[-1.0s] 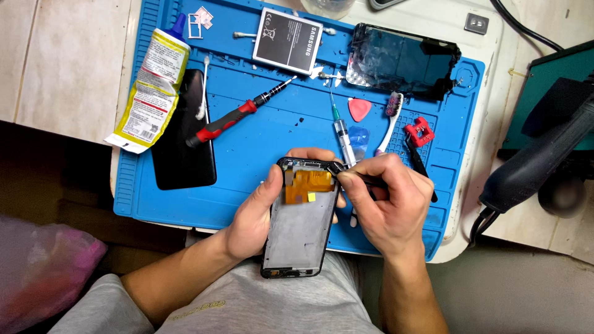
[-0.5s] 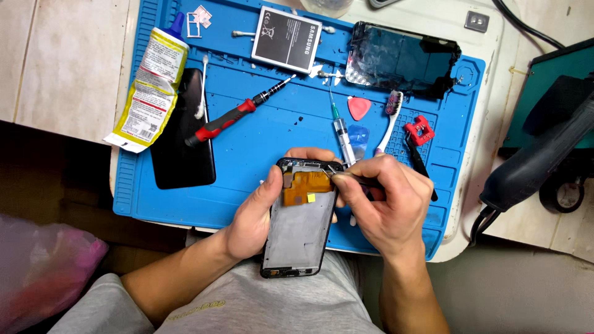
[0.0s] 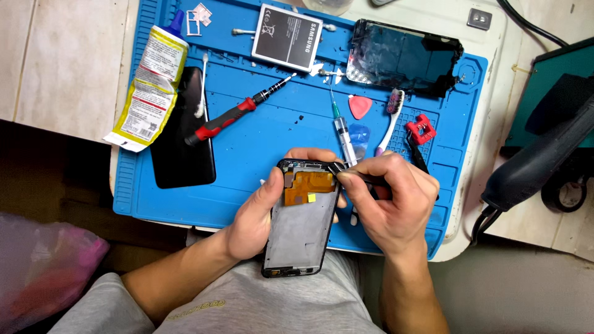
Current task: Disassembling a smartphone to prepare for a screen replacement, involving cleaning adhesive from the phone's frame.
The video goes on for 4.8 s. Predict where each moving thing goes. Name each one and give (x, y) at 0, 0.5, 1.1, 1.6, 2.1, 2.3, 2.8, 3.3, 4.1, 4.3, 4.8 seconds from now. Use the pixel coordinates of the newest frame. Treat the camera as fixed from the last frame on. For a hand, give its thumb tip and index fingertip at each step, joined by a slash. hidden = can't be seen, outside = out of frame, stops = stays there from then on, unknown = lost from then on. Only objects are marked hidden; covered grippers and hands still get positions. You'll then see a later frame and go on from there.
black metal tweezers: (369, 179) (369, 178) (370, 177) (377, 175) (373, 177) (373, 175) (373, 174) (365, 185) (404, 172) (400, 171) (377, 138)
left hand: (278, 171)/(330, 160) (275, 166)/(330, 157) (278, 169)/(330, 158) (275, 165)/(329, 156) (276, 167)/(330, 156) (275, 166)/(329, 153) (278, 167)/(331, 140) (285, 173)/(334, 138) (275, 150)/(331, 131) (272, 147)/(330, 129) (270, 150)/(328, 133)
right hand: (345, 171)/(356, 173) (346, 171)/(360, 172) (340, 175)/(357, 168) (352, 168)/(363, 165) (346, 167)/(359, 171) (344, 165)/(358, 168) (336, 173)/(351, 157) (339, 168)/(340, 163) (384, 162)/(375, 179) (379, 156)/(377, 174) (345, 137)/(346, 130)

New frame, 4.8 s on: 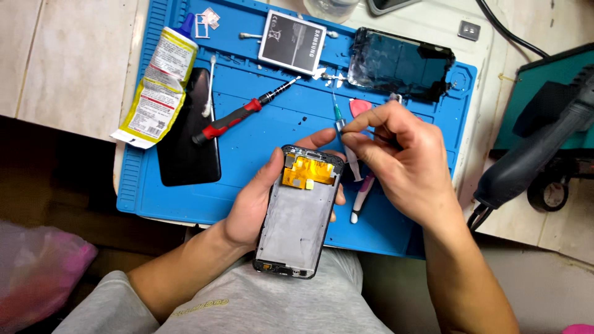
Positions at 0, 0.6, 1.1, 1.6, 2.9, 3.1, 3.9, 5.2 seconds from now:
black metal tweezers: (381, 139) (372, 161) (374, 161) (374, 161) (383, 157) (382, 161) (376, 157) (386, 153)
left hand: (280, 149)/(333, 135) (283, 150)/(337, 137) (286, 155)/(337, 137) (288, 157)/(339, 138) (283, 157)/(331, 134) (282, 157)/(326, 128) (280, 165)/(321, 132) (273, 158)/(323, 130)
right hand: (350, 139)/(352, 132) (332, 170)/(330, 153) (336, 180)/(339, 162) (337, 182)/(344, 166) (355, 163)/(352, 163) (351, 167)/(352, 166) (355, 156)/(354, 172) (360, 147)/(363, 161)

